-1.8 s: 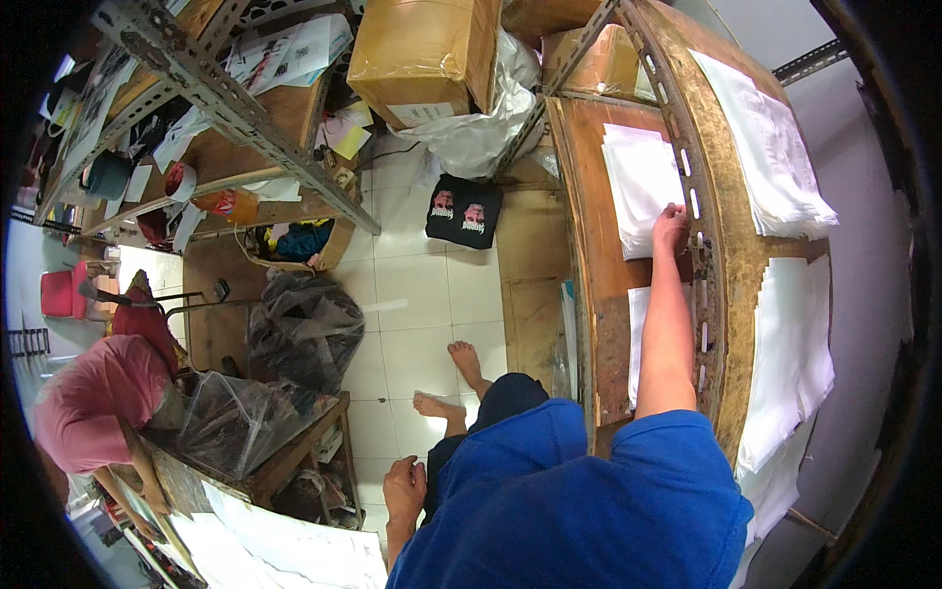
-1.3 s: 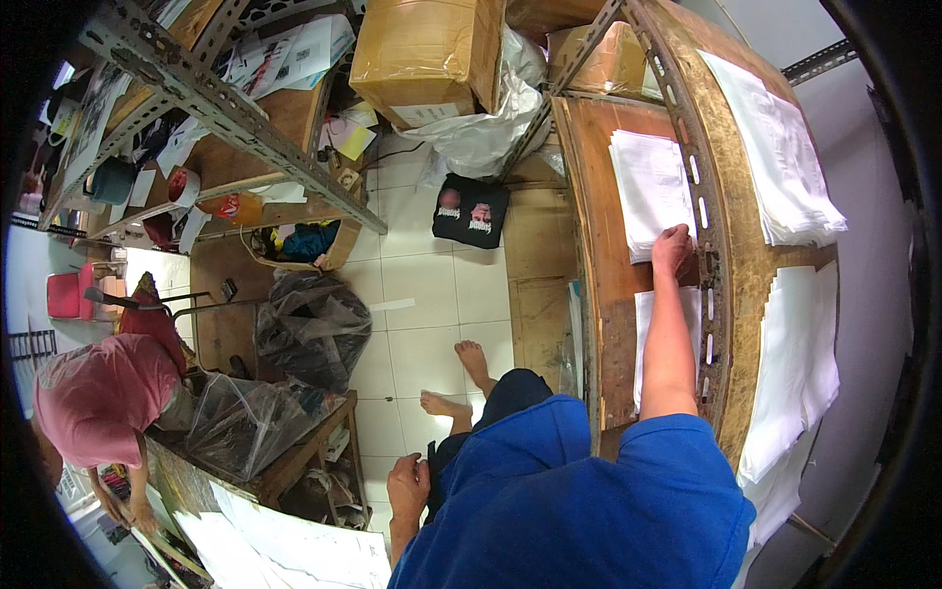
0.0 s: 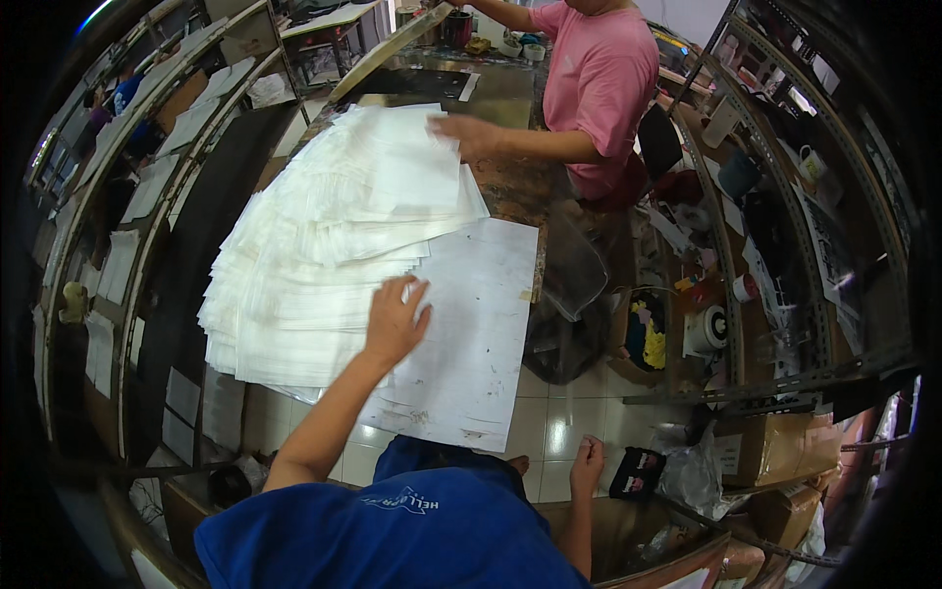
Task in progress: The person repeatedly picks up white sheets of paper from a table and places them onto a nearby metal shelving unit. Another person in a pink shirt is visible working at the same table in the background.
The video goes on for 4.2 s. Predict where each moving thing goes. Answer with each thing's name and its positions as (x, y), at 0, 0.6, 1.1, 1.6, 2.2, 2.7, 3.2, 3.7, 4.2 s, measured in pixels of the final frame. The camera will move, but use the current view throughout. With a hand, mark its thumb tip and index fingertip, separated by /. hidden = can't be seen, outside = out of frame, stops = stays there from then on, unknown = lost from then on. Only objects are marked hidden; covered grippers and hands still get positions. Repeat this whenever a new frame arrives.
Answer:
white printed sheet: (417, 165) (479, 271) (575, 378) (614, 551) outside outside outside hidden hidden
left hand: (428, 310)/(429, 286) (420, 279)/(422, 274) (510, 402)/(513, 401) (521, 496)/(532, 491) (494, 468)/(504, 466) (496, 469)/(504, 466) (508, 479)/(516, 475) (474, 363)/(480, 350) (410, 283)/(414, 254)
right hand: (588, 443)/(586, 440) (555, 461)/(555, 459) (539, 421)/(547, 408) outside outside outside outside (629, 482)/(631, 476) (580, 467)/(579, 462)

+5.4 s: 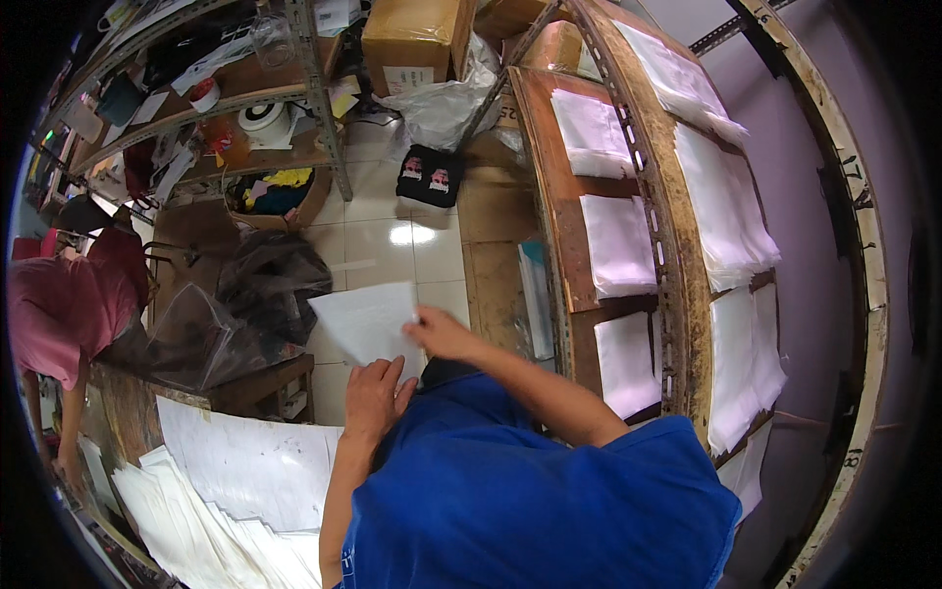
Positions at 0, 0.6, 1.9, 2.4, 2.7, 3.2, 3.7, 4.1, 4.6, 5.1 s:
white printed sheet: (368, 324) (609, 213) (616, 245) stops
white printed sheet: hidden hidden hidden (116, 547) (116, 547) (177, 514) (269, 359) (476, 322) (668, 326) (686, 349)
left hand: (402, 379)/(397, 362) (317, 420)/(311, 408) (318, 437)/(304, 429) (312, 478)/(289, 479) (268, 503)/(251, 507) (218, 516)/(215, 513) (320, 404)/(317, 396) (358, 422)/(346, 405) (338, 437)/(328, 423) (333, 435)/(322, 423)
right hand: (407, 328)/(409, 317) (639, 254)/(635, 258) (479, 245)/(477, 237) (419, 318)/(421, 315) (425, 309)/(426, 306) (436, 327)/(439, 326) (337, 407)/(320, 375) (500, 332)/(497, 315) (695, 364)/(693, 365) (706, 384)/(710, 389)

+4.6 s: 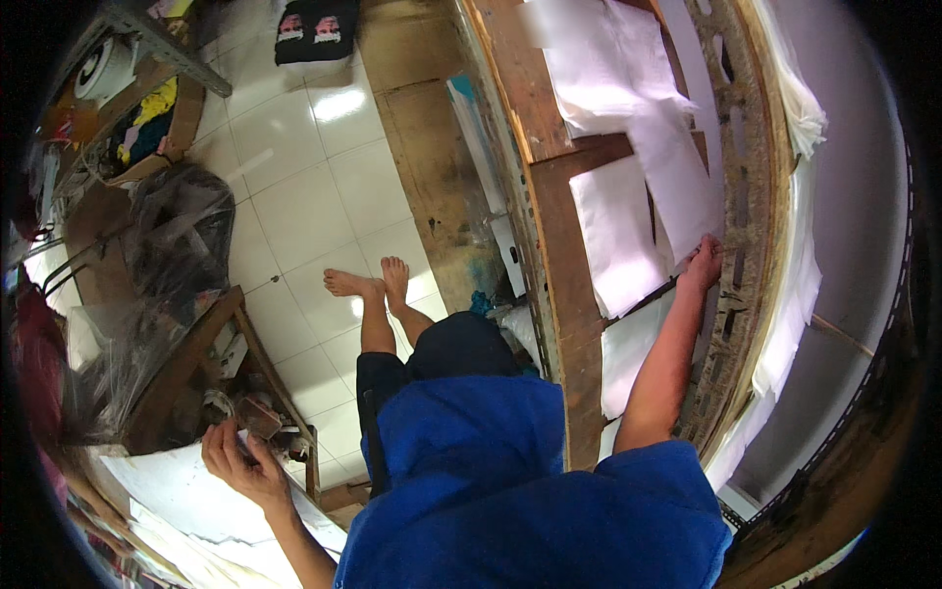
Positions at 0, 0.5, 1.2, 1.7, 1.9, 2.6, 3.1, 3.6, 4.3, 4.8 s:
white printed sheet: (674, 184) (684, 209) (667, 206) stops
white printed sheet: hidden hidden hidden hidden hidden (170, 545) (218, 586) outside outside (587, 356)
left hand: (245, 436)/(228, 422) (239, 436)/(224, 422) (256, 431)/(237, 419) (248, 481)/(229, 475) (254, 525)/(238, 521) (199, 531)/(191, 529) (256, 520)/(261, 522) (285, 480)/(281, 451) (221, 475)/(222, 440) (213, 488)/(214, 464)
right hand: (708, 237)/(704, 237) (709, 254)/(714, 261) (673, 213)/(682, 205) (325, 307)/(320, 300) (298, 327)/(295, 320) (334, 340)/(331, 330) (280, 502)/(246, 480) (288, 470)/(278, 476) (390, 413)/(377, 409) (620, 235)/(621, 228)

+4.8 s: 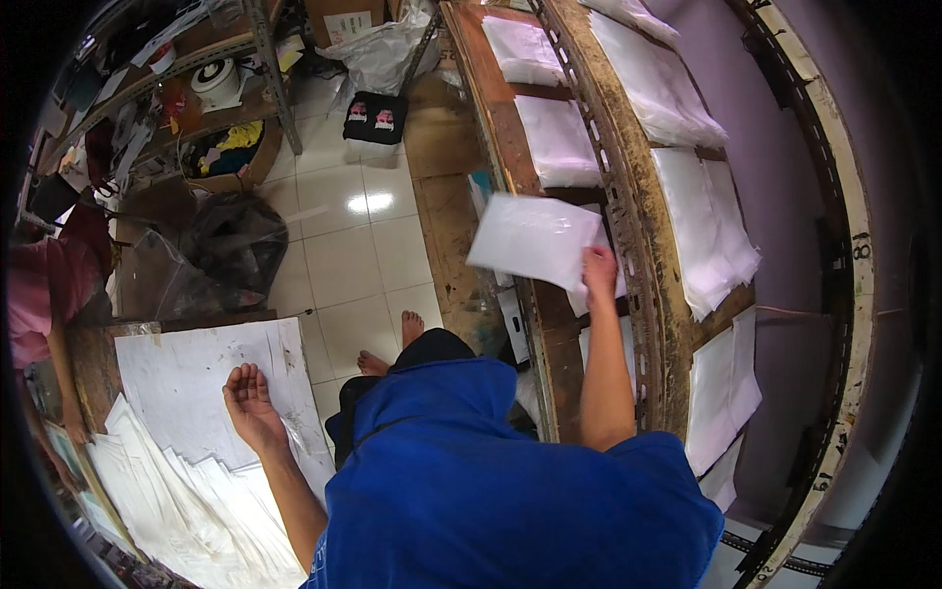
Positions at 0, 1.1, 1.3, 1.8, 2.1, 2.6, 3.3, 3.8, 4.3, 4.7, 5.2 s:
white printed sheet: (534, 240) hidden hidden hidden (583, 269) stops
white printed sheet: hidden hidden hidden hidden (129, 454) (201, 456) (345, 392) (561, 333) (655, 341) (653, 341) hidden
left hand: (222, 389)/(236, 369) (244, 401)/(254, 388) (251, 427)/(243, 417) (184, 475)/(161, 477) (170, 449)/(168, 448) (289, 433)/(282, 430) (376, 446)/(357, 437) (332, 463)/(304, 448) (327, 463)/(299, 448) (330, 466)/(301, 449) (359, 468)/(320, 451)
right hand: (583, 252)/(585, 250) (563, 231)/(565, 225) (423, 241)/(420, 233) (383, 302)/(383, 299) (410, 300)/(409, 298) (312, 411)/(285, 389) (403, 373)/(396, 365) (614, 354)/(618, 346) (670, 380)/(672, 383) (672, 378)/(676, 379) (550, 328)/(551, 316)

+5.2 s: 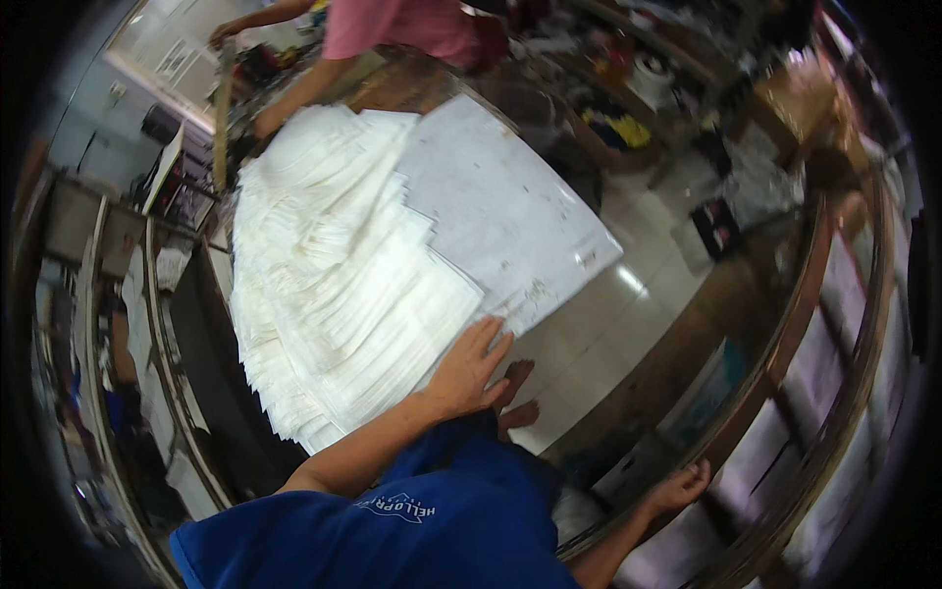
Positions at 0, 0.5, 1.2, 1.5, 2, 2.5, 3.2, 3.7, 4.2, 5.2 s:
white printed sheet: hidden (292, 149) (397, 147) (460, 203) (512, 325) (620, 403) (656, 547) (663, 550) stops
left hand: (504, 381)/(510, 334) (464, 320)/(458, 293) (434, 192)/(431, 189) (485, 270)/(482, 267) (537, 413)/(531, 409) (552, 439)/(550, 433) (555, 429)/(554, 418) (556, 439)/(554, 425) (524, 390)/(518, 368) (440, 200)/(434, 192)
right hand: (695, 473)/(704, 466) (616, 362)/(617, 353) (601, 394)/(602, 387) (571, 381)/(587, 351) (560, 392)/(557, 385) (635, 452)/(643, 444) (628, 577)/(621, 573) (632, 582)/(628, 583) (655, 443)/(659, 436) (574, 412)/(579, 404)

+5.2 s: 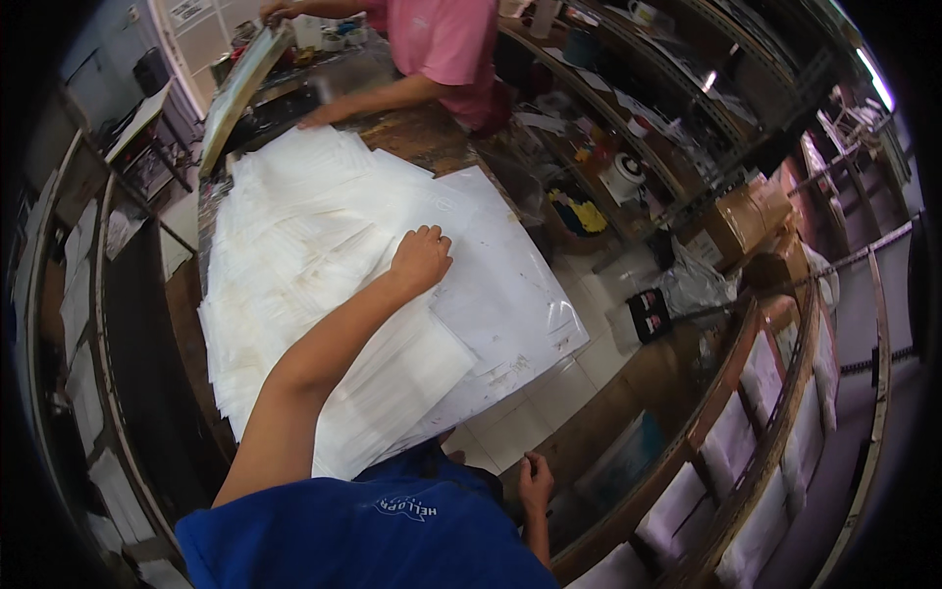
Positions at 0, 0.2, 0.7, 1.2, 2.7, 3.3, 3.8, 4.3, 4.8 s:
white printed sheet: (412, 199) (444, 198) (560, 400) (518, 523) outside outside outside hidden hidden
white printed sheet: hidden hidden hidden hidden hidden hidden hidden (324, 226) (385, 204)
left hand: (445, 260)/(440, 250) (449, 248)/(446, 246) (521, 450)/(519, 446) (455, 585)/(462, 585) (365, 498)/(364, 503) (345, 490)/(342, 494) (382, 529)/(381, 526) (411, 414)/(416, 388) (403, 254)/(403, 252)
right hand: (526, 461)/(529, 455) (526, 470)/(528, 465) (544, 469)/(565, 451) (514, 551)/(521, 547) outside outside outside (499, 530)/(501, 524) (491, 530)/(492, 527)

